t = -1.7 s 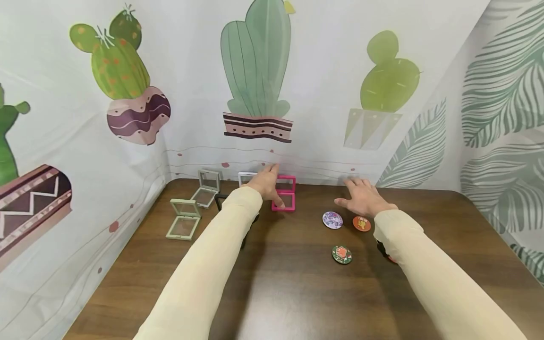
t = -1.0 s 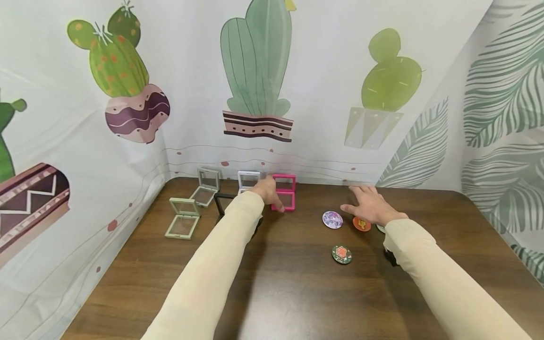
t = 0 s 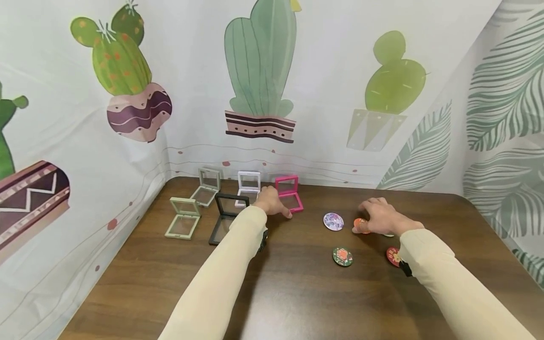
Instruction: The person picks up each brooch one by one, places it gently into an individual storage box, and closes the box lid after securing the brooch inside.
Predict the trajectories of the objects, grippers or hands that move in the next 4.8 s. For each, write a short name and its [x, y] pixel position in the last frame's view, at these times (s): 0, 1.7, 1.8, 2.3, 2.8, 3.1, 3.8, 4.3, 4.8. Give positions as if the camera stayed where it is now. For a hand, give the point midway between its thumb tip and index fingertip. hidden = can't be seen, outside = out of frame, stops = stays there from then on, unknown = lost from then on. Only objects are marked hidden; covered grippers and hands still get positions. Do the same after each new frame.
orange round brooch: [361, 224] [336, 208] [331, 206] [317, 198] [305, 195] [298, 194] [295, 196] stops
right hand: [349, 219] [330, 211] [326, 208] [310, 200] [299, 197] [293, 196] [289, 198] stops

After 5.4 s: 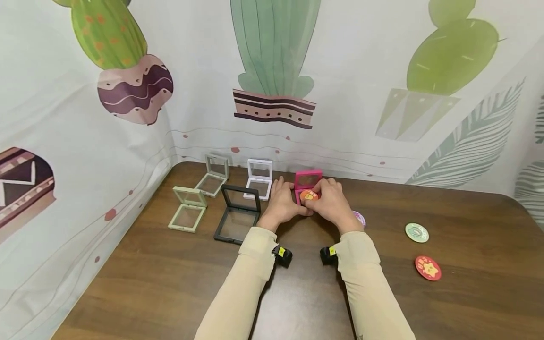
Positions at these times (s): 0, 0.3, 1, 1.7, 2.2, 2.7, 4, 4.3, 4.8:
right hand: [304, 197] [305, 192] [311, 178] [312, 188] [313, 194] stops

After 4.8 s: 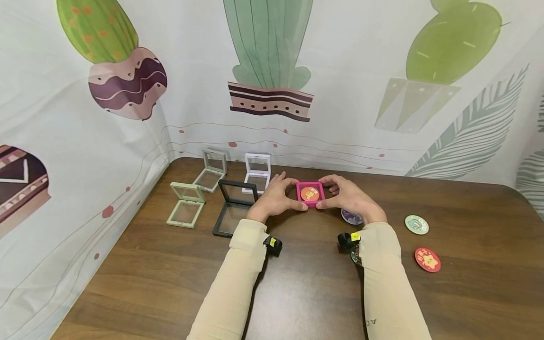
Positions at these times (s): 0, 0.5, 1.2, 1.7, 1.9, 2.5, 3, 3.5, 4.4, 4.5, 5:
pink hinged display box: [310, 195] [310, 195] [310, 194] [310, 195] [310, 195] [310, 193] [311, 193] [316, 191] [330, 189] [331, 189] [338, 188]
orange round brooch: [310, 194] [310, 194] [310, 194] [310, 195] [311, 195] [310, 194] [310, 194] [316, 192] [330, 188] [331, 188] [338, 188]
right hand: [312, 192] [312, 192] [311, 190] [310, 191] [310, 191] [310, 192] [310, 192] [315, 190] [330, 187] [331, 187] [338, 188]

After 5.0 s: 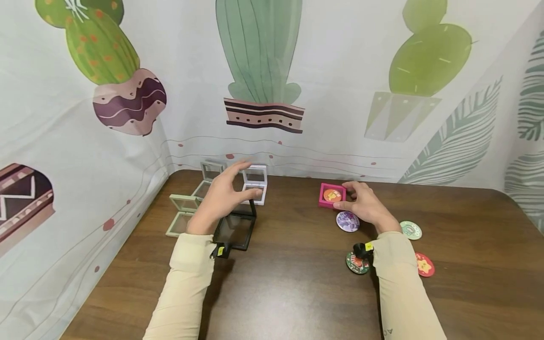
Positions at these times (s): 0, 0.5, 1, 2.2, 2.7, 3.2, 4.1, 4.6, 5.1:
pink hinged display box: [332, 195] [337, 196] [341, 195] [368, 198] [372, 198] [381, 199] [390, 201] [401, 203] [417, 205]
orange round brooch: [332, 195] [337, 195] [341, 195] [368, 197] [372, 197] [381, 199] [390, 200] [401, 202] [418, 204]
black hinged display box: [235, 220] [235, 220] [234, 220] [242, 216] [249, 216] [257, 215] [267, 214] [276, 214] [280, 212]
left hand: [250, 177] [224, 184] [223, 190] [228, 193] [234, 194] [240, 194] [248, 194] [255, 194] [260, 191]
right hand: [332, 195] [337, 194] [342, 195] [368, 197] [372, 197] [382, 199] [391, 200] [401, 203] [420, 206]

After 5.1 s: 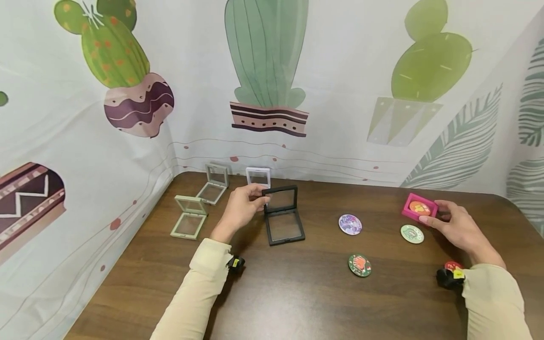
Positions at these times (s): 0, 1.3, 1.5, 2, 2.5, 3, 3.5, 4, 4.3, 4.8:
left hand: [264, 193] [268, 201] [270, 208] [267, 219] stops
right hand: [422, 209] [430, 209] [429, 209] [432, 207] [411, 195] [383, 199] [359, 209] [345, 221] [344, 226] [343, 225]

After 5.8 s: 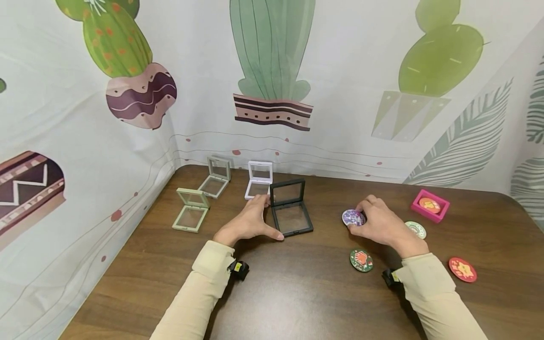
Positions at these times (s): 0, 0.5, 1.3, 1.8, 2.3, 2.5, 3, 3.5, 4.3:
purple and white round brooch: [353, 218] [350, 217] [334, 212] [327, 212] [313, 210] [308, 209] [300, 210] [298, 214] [297, 217]
right hand: [347, 220] [344, 219] [329, 215] [322, 215] [309, 212] [304, 212] [295, 212] [293, 216] [293, 218]

